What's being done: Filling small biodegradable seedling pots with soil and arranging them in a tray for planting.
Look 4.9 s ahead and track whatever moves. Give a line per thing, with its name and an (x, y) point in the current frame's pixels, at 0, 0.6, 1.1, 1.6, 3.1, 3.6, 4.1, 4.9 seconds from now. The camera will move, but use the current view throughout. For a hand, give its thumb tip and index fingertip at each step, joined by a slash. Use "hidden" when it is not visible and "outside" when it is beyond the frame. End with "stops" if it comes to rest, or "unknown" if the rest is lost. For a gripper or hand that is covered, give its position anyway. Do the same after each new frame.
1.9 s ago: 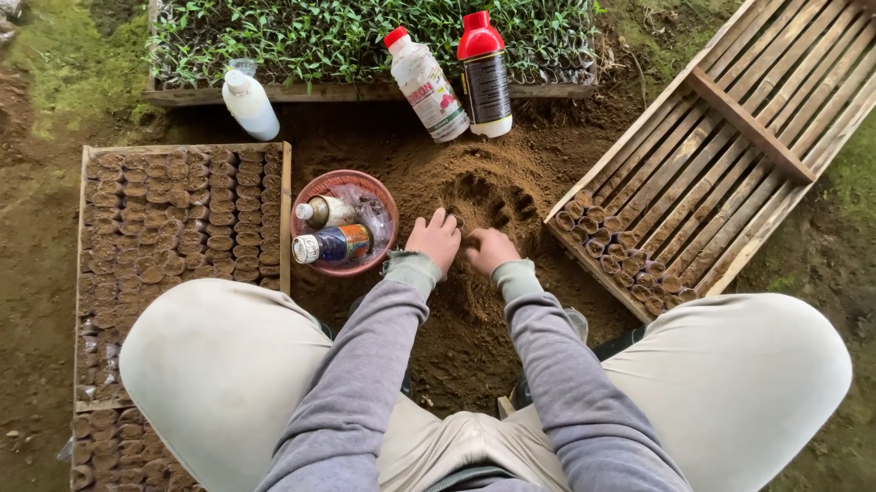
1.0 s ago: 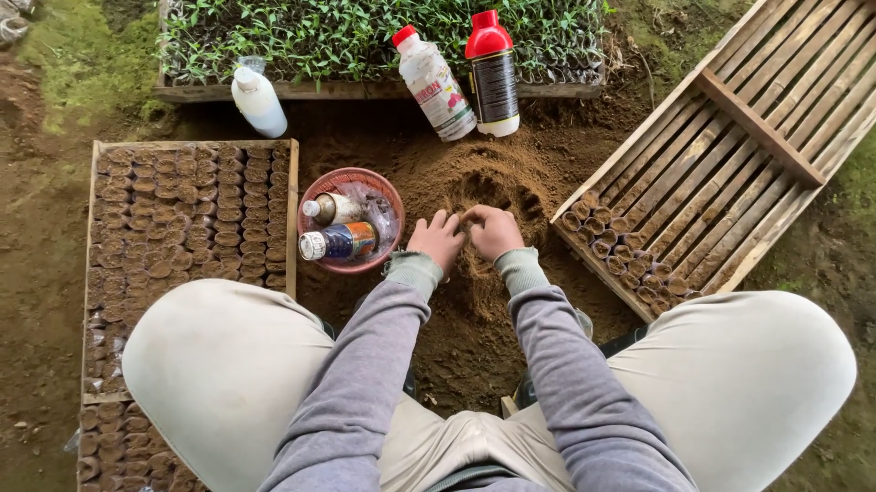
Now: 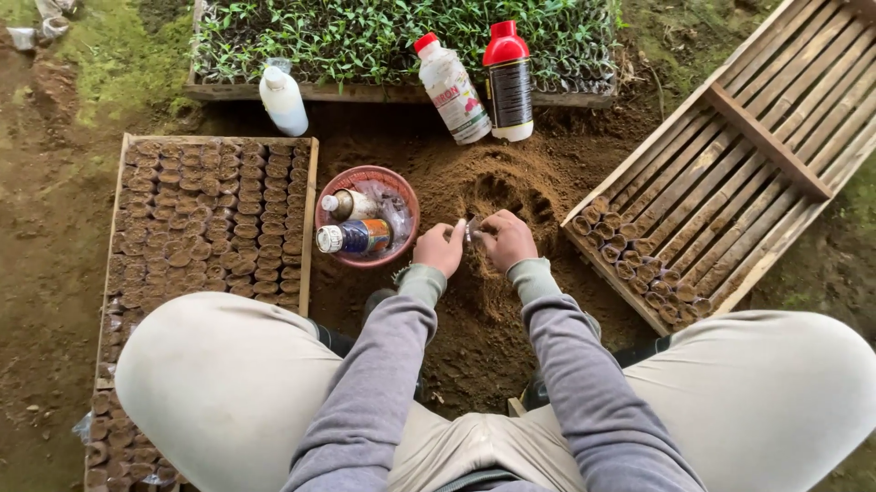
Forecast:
small soil-filled plastic seedling pot: (469, 232) (477, 228) (473, 227) (470, 223) (487, 234) (490, 237) (488, 244) (495, 250)
left hand: (464, 222)/(454, 232) (460, 202)/(485, 221) (448, 195)/(476, 219) (441, 200)/(472, 226) (451, 206)/(499, 239) (455, 206)/(494, 245) (456, 192)/(501, 235) (465, 197)/(500, 247)
right hand: (479, 235)/(481, 228) (487, 241)/(486, 228) (479, 242)/(479, 228) (476, 232)/(463, 219) (549, 160)/(520, 191) (574, 166)/(536, 205) (480, 234)/(476, 201) (485, 234)/(485, 198)

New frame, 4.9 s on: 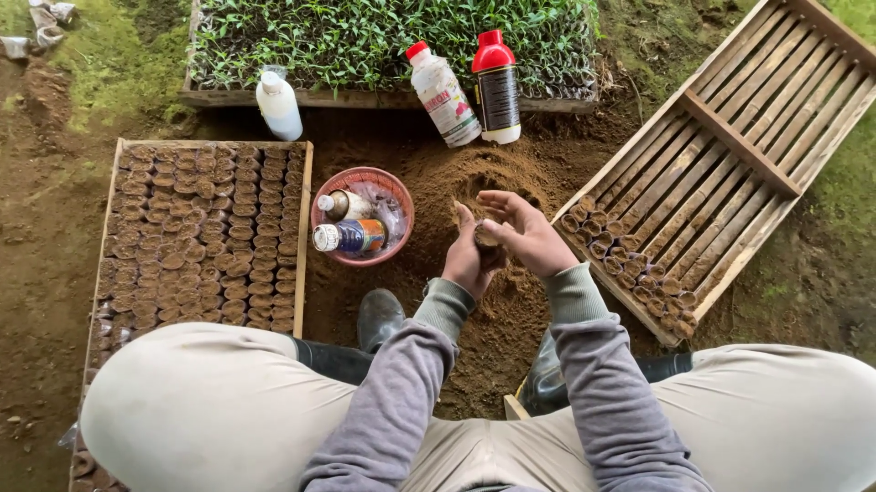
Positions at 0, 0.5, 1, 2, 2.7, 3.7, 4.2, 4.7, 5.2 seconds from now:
small soil-filled plastic seedling pot: (487, 241) (490, 235) (510, 227) (720, 251) (715, 294) (700, 287) (695, 288) (710, 299) hidden
left hand: (458, 189)/(493, 236) (460, 201)/(491, 234) (480, 211)/(518, 220) (643, 355)/(612, 331) (633, 400)/(605, 368) (631, 395)/(602, 367) (626, 396)/(599, 369) (595, 367)/(575, 342) (495, 246)/(479, 214)
right hand: (478, 226)/(476, 192) (511, 203)/(510, 191) (498, 230)/(508, 212) (700, 262)/(708, 248) (712, 293)/(715, 297) (698, 263)/(696, 290) (681, 273)/(682, 301) (604, 244)/(615, 233) (513, 276)/(527, 258)

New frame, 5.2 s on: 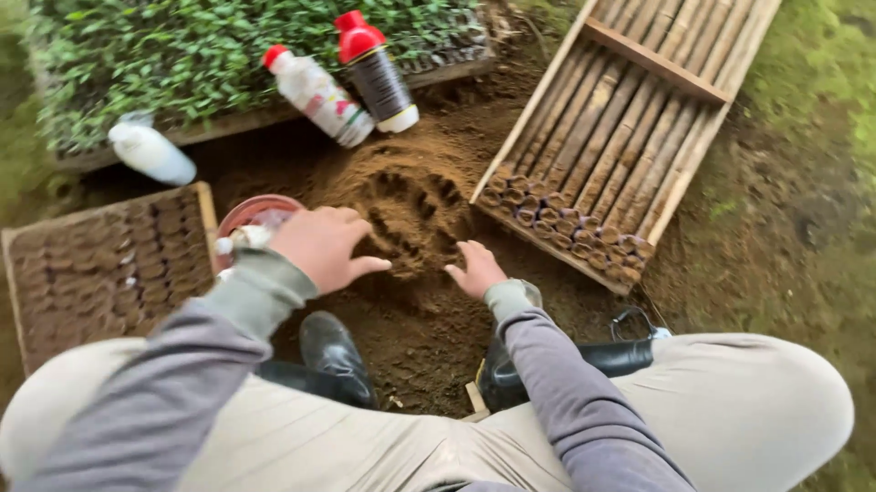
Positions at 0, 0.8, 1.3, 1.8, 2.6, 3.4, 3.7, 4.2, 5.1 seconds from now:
left hand: (385, 263)/(366, 230) (292, 252)/(276, 222) (299, 257)/(283, 228) (327, 245)/(309, 220) (347, 214)/(334, 183) (311, 215)/(299, 188) (301, 221)/(293, 195) (309, 224)/(303, 195) (300, 229)/(291, 200)
right hand: (448, 268)/(460, 244) (408, 203)/(416, 218) (430, 195)/(428, 203) (454, 199)/(450, 195) (456, 166)/(473, 172) (452, 209)/(468, 207) (399, 177)/(404, 178) (423, 216)/(442, 225) (384, 191)/(406, 203)

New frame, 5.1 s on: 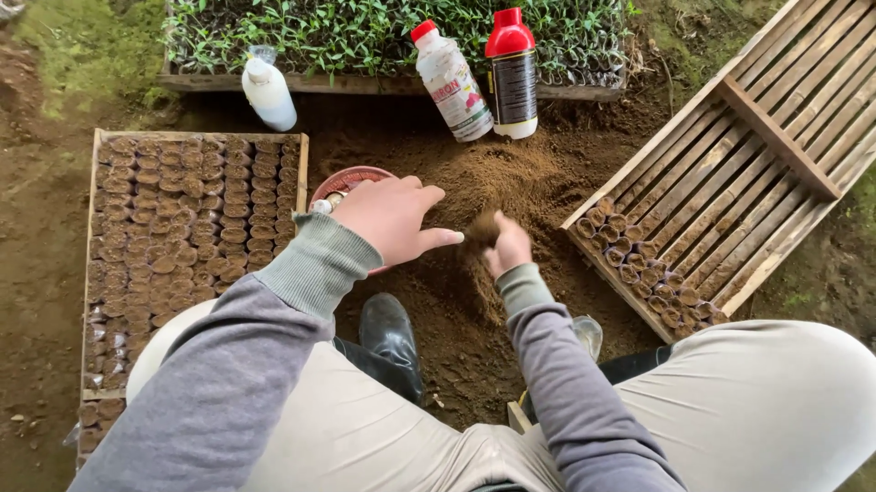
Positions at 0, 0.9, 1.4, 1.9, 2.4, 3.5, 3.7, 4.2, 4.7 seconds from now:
small clear plastic seedling pot: hidden hidden hidden hidden hidden hidden hidden (511, 216) (539, 231)
left hand: (457, 234)/(440, 198) (452, 239)/(435, 203) (459, 242)/(441, 212) (445, 235)/(423, 197) (433, 227)/(416, 197) (417, 217)/(393, 192) (416, 221)/(393, 191) (504, 233)/(503, 196) (529, 231)/(533, 223)
right hand: (494, 200)/(501, 214) (498, 261)/(499, 261) (459, 249)/(458, 242) (509, 236)/(523, 214) (440, 211)/(440, 211) (405, 195)/(404, 184) (409, 198)/(406, 183) (538, 220)/(521, 192) (567, 234)/(571, 197)

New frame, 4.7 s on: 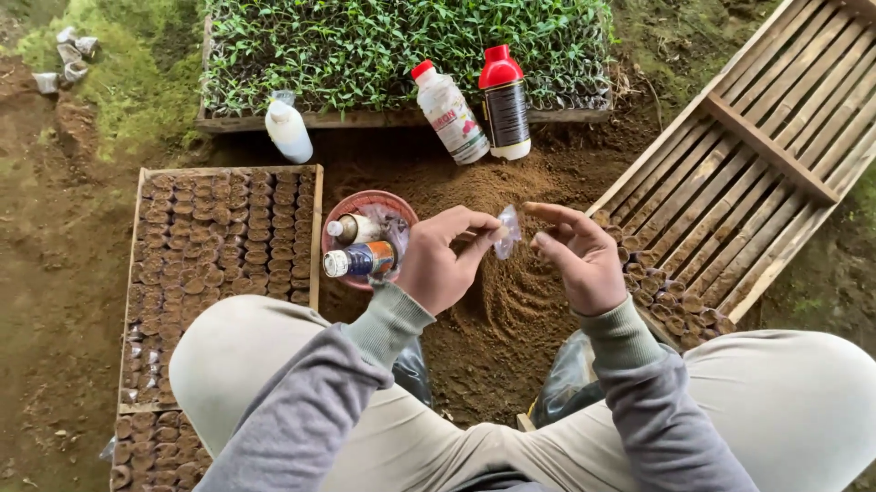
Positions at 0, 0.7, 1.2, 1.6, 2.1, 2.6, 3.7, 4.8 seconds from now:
small clear plastic seedling pot: (506, 231) (508, 239) (513, 240) (520, 249) (503, 245) (469, 230) (482, 232) (494, 234)
left hand: (498, 232)/(500, 224) (498, 234)/(500, 232) (508, 253)/(512, 250) (531, 304)/(524, 262) (510, 308)/(512, 258) (474, 299)/(469, 243) (477, 269)/(480, 244) (491, 277)/(494, 244)
right hand: (537, 235)/(539, 202) (513, 237)/(523, 213) (522, 236)/(522, 228) (532, 232)/(526, 226) (509, 233)/(506, 220) (490, 243)/(494, 221) (526, 183)/(508, 195) (536, 188)/(519, 208)

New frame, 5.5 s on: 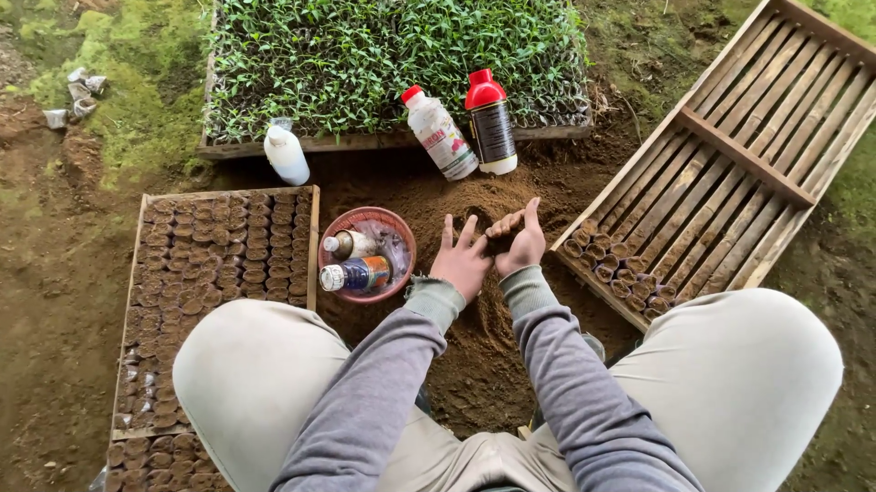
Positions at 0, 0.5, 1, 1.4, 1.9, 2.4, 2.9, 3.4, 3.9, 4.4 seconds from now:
small clear plastic seedling pot: (489, 247) (486, 244) (482, 246) (486, 248) (488, 249) (478, 249) (473, 262) (466, 259) (473, 256) (474, 259)
left hand: (486, 271)/(489, 261) (482, 268)/(489, 257) (475, 290)/(481, 261) (472, 279)/(480, 261) (482, 275)/(488, 252) (452, 224)/(478, 230) (446, 239)/(493, 241) (435, 239)/(477, 241) (445, 234)/(486, 243) (456, 230)/(484, 251)
right hand: (541, 198)/(513, 222) (533, 196)/(507, 226) (505, 203)/(483, 218) (484, 242)/(481, 238) (489, 240)/(490, 237) (478, 245)/(482, 242) (469, 258)/(473, 257) (475, 267)/(475, 254) (485, 263)/(483, 259) (480, 262)/(475, 249)

